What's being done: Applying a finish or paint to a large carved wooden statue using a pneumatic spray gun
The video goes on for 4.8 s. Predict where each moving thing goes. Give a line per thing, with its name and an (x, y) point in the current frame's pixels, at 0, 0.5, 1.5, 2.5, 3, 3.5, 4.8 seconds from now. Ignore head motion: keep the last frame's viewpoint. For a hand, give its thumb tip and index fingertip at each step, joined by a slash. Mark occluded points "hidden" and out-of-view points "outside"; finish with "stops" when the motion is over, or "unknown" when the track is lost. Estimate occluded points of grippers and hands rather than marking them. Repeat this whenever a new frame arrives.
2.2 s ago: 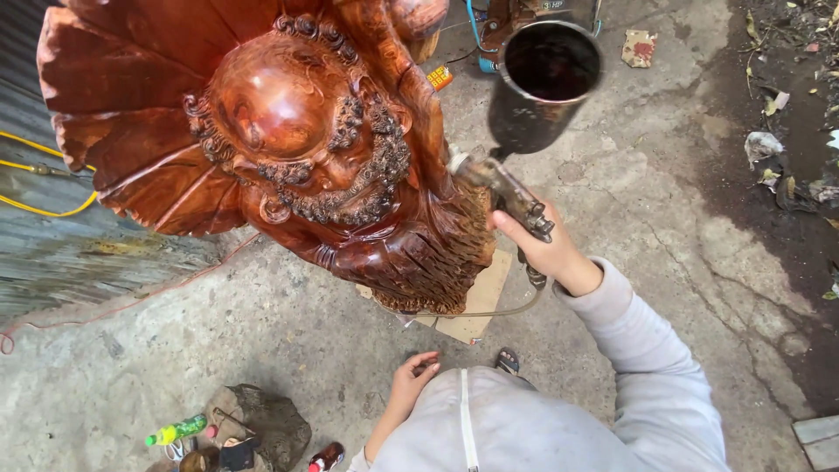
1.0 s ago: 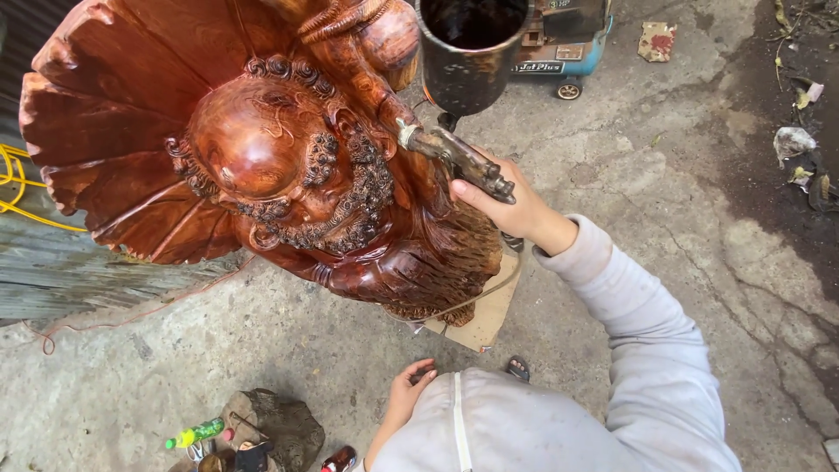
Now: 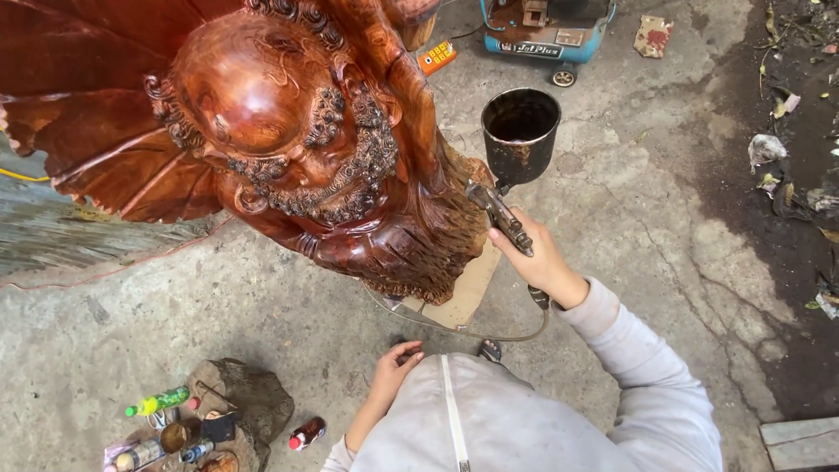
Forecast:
metal spray gun with black paint cup: (505, 190) (502, 194) (527, 216) (522, 180) (514, 149) (515, 152) (463, 378)
left hand: (423, 355)/(423, 342) (423, 365)/(422, 352) (417, 371)/(416, 359) (418, 372)/(417, 359) (413, 369)/(412, 357) (410, 367)/(410, 355) (388, 410)/(389, 396)
right hand: (490, 230)/(498, 234) (479, 232)/(485, 235) (510, 250)/(510, 258) (490, 226)/(492, 220) (482, 196)/(487, 191) (490, 195)/(489, 204) (440, 414)/(440, 393)

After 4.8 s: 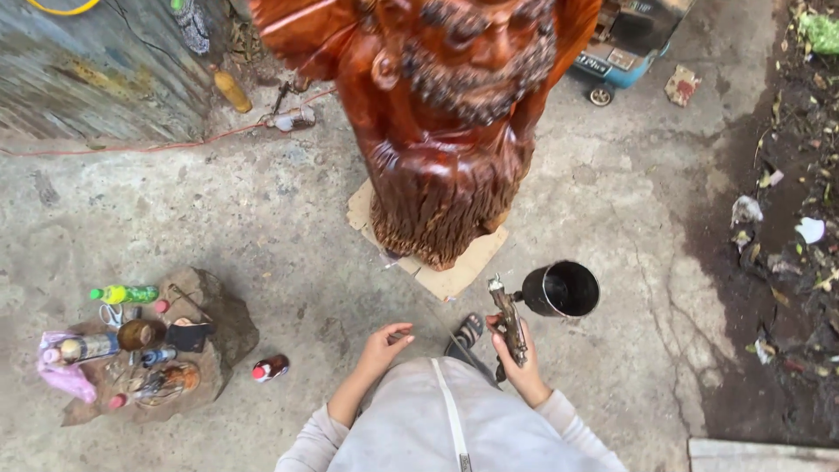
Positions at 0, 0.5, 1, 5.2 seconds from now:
metal spray gun with black paint cup: (524, 307) (445, 363) (389, 335) outside
left hand: (411, 339)/(412, 327) outside (270, 456)/(274, 454) unknown
right hand: (495, 335)/(494, 319) (414, 389)/(417, 376) (358, 361)/(367, 353) outside

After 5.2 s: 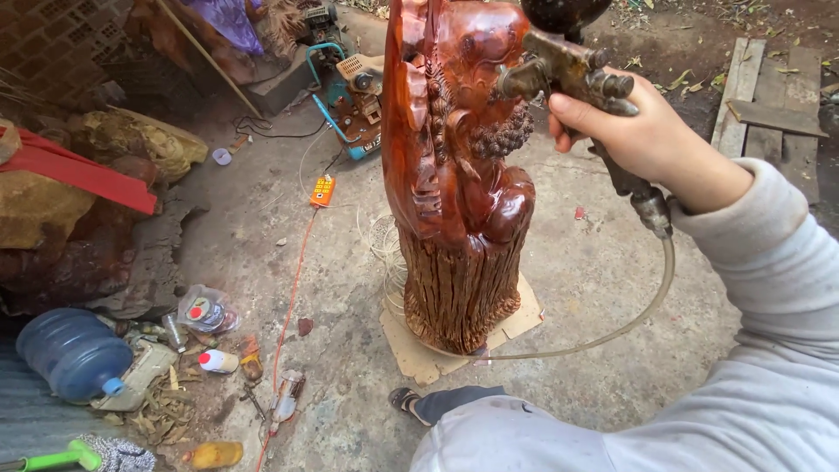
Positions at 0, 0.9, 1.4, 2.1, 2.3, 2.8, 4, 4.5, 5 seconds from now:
metal spray gun with black paint cup: (570, 72) (632, 116) (623, 157) (705, 154) (691, 171) (613, 239) (384, 392) (280, 303) (312, 291)
right hand: (551, 104)/(556, 120) (604, 158)/(607, 158) (616, 195)/(602, 205) (719, 184)/(689, 178) (702, 202)/(674, 195) (650, 262)/(621, 264) (391, 420)/(384, 401) (281, 336)/(282, 316) (287, 321)/(304, 299)

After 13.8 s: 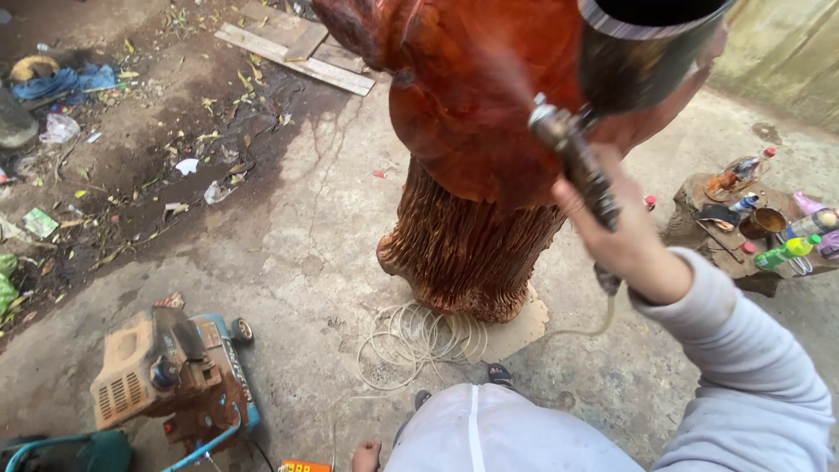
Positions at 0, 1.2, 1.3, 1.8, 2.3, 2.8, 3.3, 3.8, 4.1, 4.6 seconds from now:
metal spray gun with black paint cup: (590, 131) (475, 214) (477, 216) (495, 249) (500, 277) (535, 314) (551, 308) (549, 310) (552, 312) (559, 315)
left hand: (382, 435)/(380, 446) (380, 450)/(380, 458) (381, 450)/(381, 459) (382, 447)/(381, 457) (390, 379)/(372, 368) (449, 160)/(406, 127) (460, 174)/(425, 139) (457, 167)/(419, 127) (462, 182)/(440, 142) (479, 189)/(443, 154)
right hand: (558, 187)/(569, 176) (450, 256)/(461, 231) (451, 257)/(461, 239) (468, 279)/(476, 262) (479, 312)/(481, 284) (512, 348)/(522, 316) (531, 338)/(541, 310) (528, 340)/(539, 312) (530, 343)/(542, 314) (537, 345)/(549, 316)

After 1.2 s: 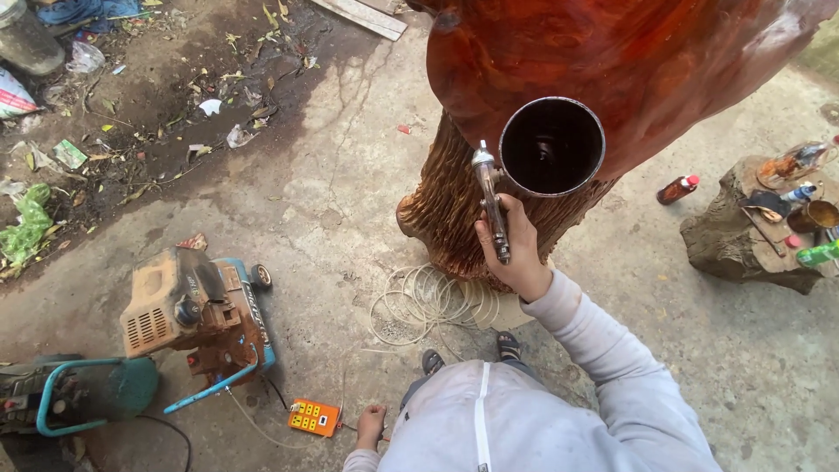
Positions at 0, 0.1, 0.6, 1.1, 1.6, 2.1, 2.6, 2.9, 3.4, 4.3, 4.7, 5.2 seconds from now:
metal spray gun with black paint cup: (511, 181) (512, 183) (528, 220) (528, 250) (559, 291) (577, 287) (574, 288) (578, 291) (585, 294) (581, 290) (561, 259) (531, 246)
left hand: (387, 401)/(387, 408) (388, 401)/(387, 409) (390, 399)/(388, 408) (402, 338)/(385, 325) (486, 118)/(443, 76) (496, 135)/(461, 92) (494, 126)/(457, 78) (497, 143)/(478, 97) (514, 153)/(480, 111) (512, 187)/(501, 139) (464, 303)/(449, 267) (420, 347)/(400, 319)
right hand: (478, 224)/(494, 198) (479, 225)/(493, 207) (495, 250)/(506, 233) (502, 284)/(506, 256) (532, 323)/(545, 291) (552, 315)/(566, 287) (549, 317)/(564, 289) (550, 320)/(567, 291) (557, 323)/(574, 295) (554, 322)/(567, 295) (527, 286)/(547, 255) (504, 276)/(519, 249)

